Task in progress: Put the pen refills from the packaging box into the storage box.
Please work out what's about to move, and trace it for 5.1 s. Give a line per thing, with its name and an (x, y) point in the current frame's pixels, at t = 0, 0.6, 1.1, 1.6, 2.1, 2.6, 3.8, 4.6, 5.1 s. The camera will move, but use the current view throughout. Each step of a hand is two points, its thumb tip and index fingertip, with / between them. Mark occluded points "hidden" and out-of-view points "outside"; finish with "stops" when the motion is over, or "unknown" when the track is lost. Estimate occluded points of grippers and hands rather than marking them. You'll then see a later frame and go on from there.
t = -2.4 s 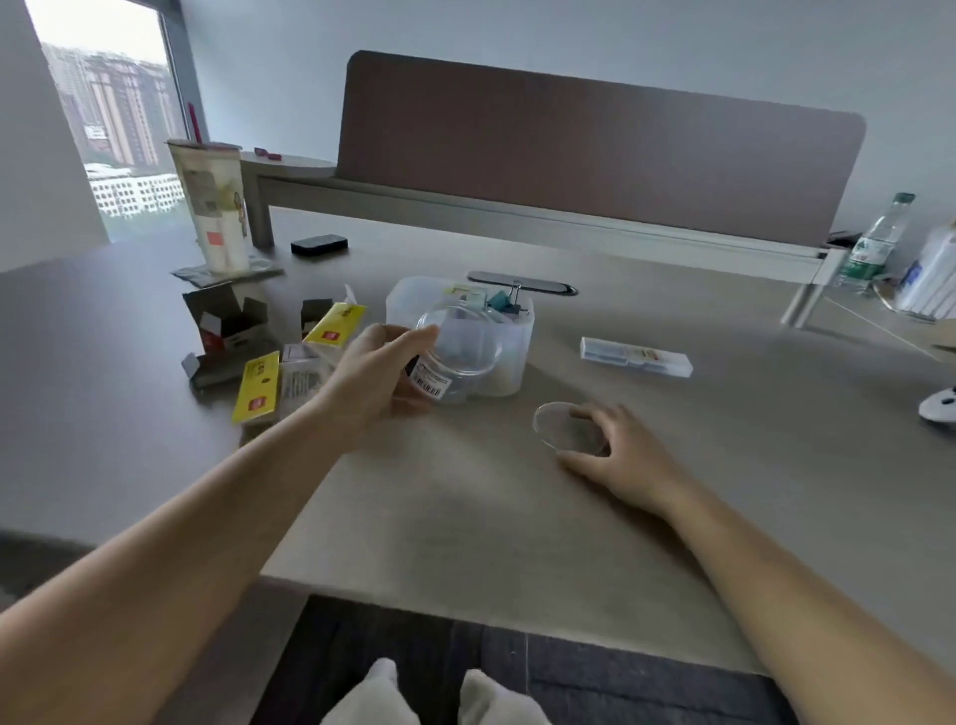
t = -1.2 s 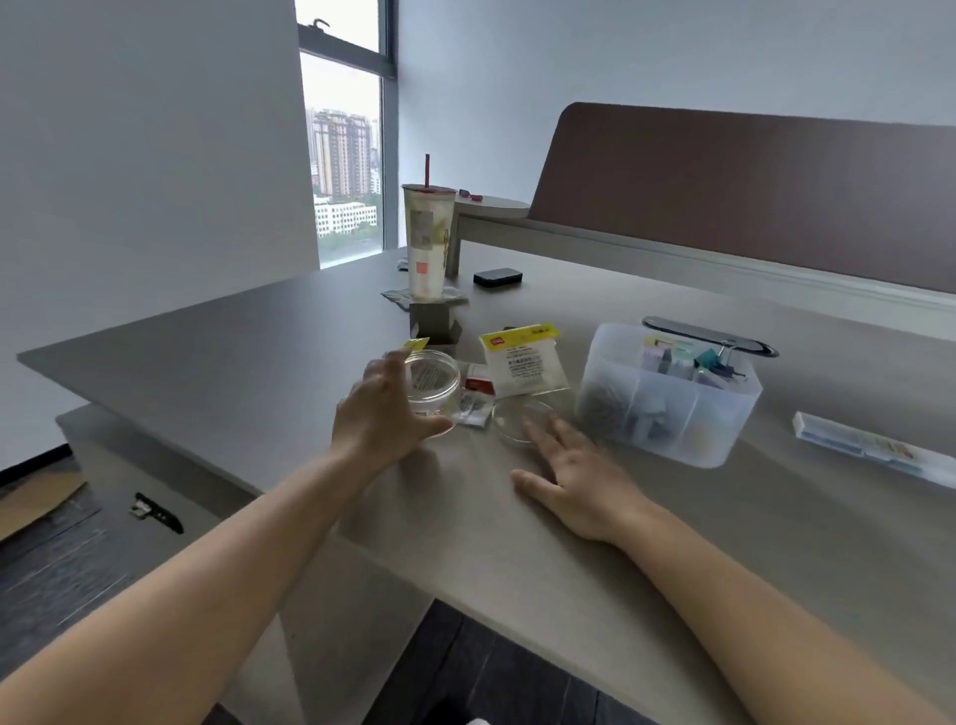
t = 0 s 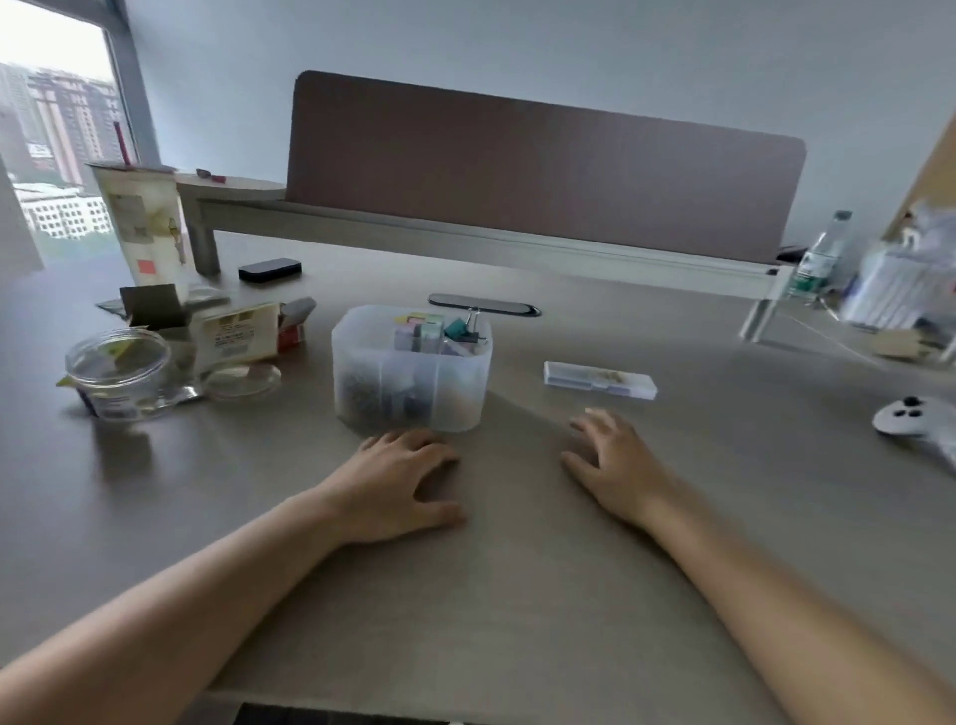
long clear pen refill box: (599, 380) (583, 384) (558, 391) (438, 430) (405, 423) (396, 431) (417, 452) (407, 425) (404, 417)
left hand: (474, 507)/(472, 444) (488, 509)/(479, 441) (474, 474)/(457, 403) (434, 419)/(416, 407) (391, 420)/(383, 399) (382, 427)/(378, 408) (380, 462)/(383, 364) (381, 453)/(361, 345) (384, 441)/(362, 337)
right hand: (559, 447)/(564, 408) (587, 399)/(613, 367) (589, 422)/(588, 388) (459, 453)/(468, 439) (415, 440)/(411, 426) (409, 444)/(400, 427) (433, 397)/(450, 410) (409, 466)/(417, 433) (411, 456)/(411, 424)

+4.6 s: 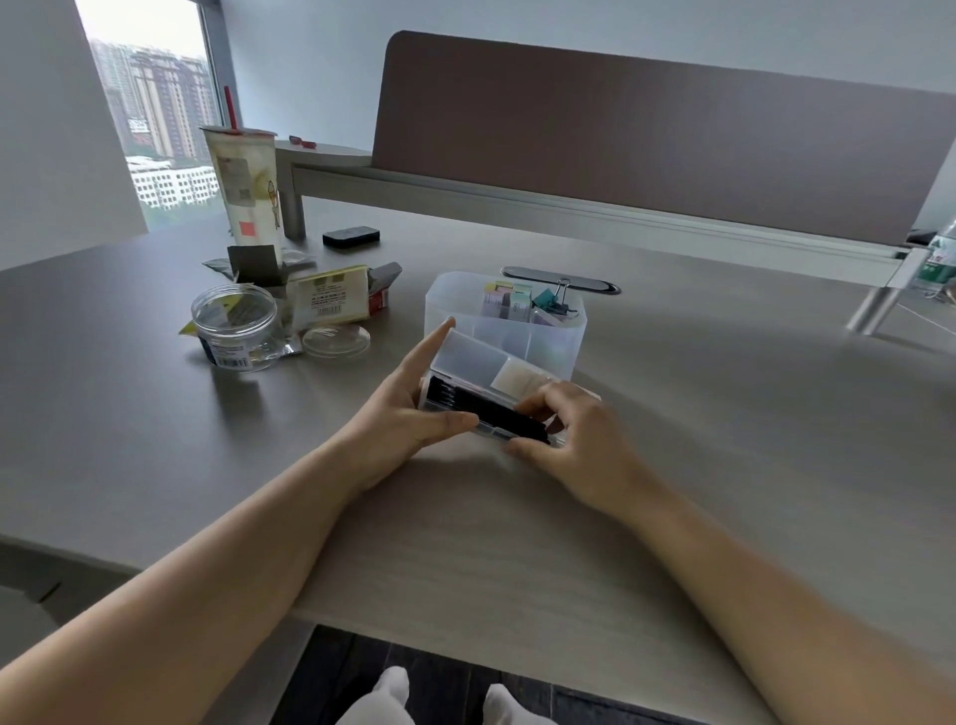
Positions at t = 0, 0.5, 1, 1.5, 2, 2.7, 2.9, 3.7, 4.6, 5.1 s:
long clear pen refill box: (502, 393) (500, 384) (502, 390) (501, 390) (501, 392) (502, 409) (496, 407) (358, 321) (333, 294) (338, 297)
bunch of black pen refills: (493, 414) (494, 408) (491, 413) (497, 414) (498, 403) (502, 391) (493, 389) (486, 189) (476, 241) (460, 278)
left hand: (473, 419)/(461, 309) (479, 407)/(468, 299) (471, 419)/(466, 318) (471, 423)/(467, 318) (467, 429)/(471, 321) (464, 428)/(471, 323) (460, 428)/(463, 318) (289, 357)/(328, 262) (321, 326)/(290, 244) (323, 328)/(294, 250)
right hand: (500, 434)/(508, 403) (502, 424)/(501, 393) (501, 430)/(498, 404) (504, 432)/(496, 412) (507, 435)/(517, 425) (506, 437)/(516, 427) (500, 432)/(499, 424) (466, 196)/(464, 231) (437, 270)/(442, 274) (431, 279)/(456, 253)

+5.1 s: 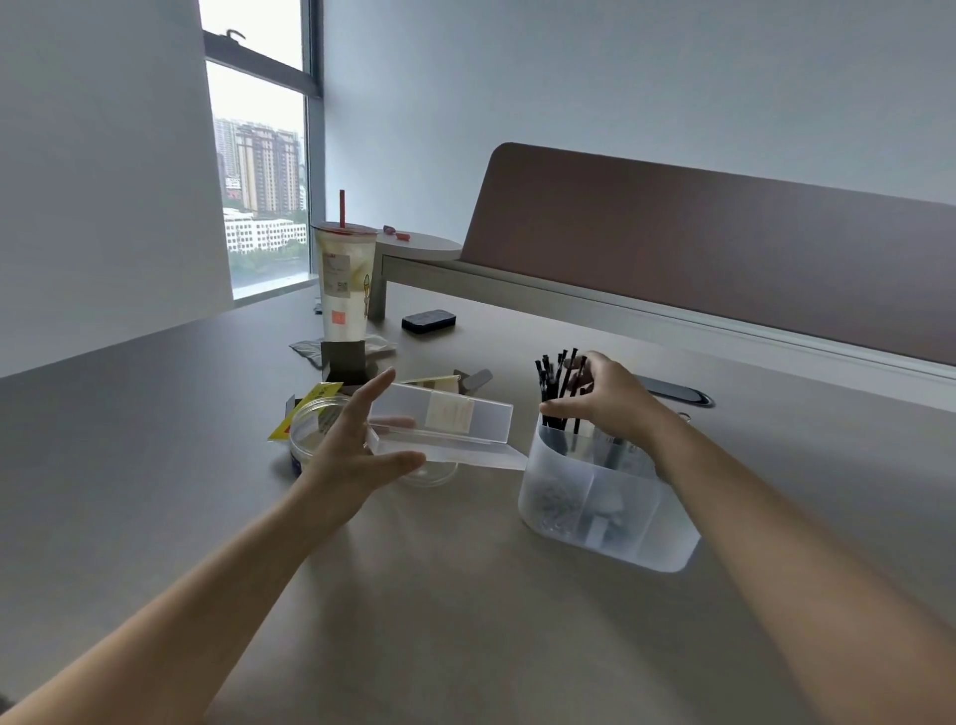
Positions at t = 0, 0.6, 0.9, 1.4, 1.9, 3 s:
round clear plastic jar: (320, 432) (320, 432) (320, 432) (313, 438) (143, 474) outside
long clear pen refill box: (444, 428) (345, 457) (215, 500) (58, 492) outside outside
left hand: (421, 458)/(402, 370) (355, 490)/(302, 421) (225, 502)/(147, 486) outside outside outside
right hand: (535, 404)/(559, 371) (550, 404)/(561, 355) (420, 497)/(430, 449) (277, 478)/(322, 391) (86, 535)/(181, 403) outside

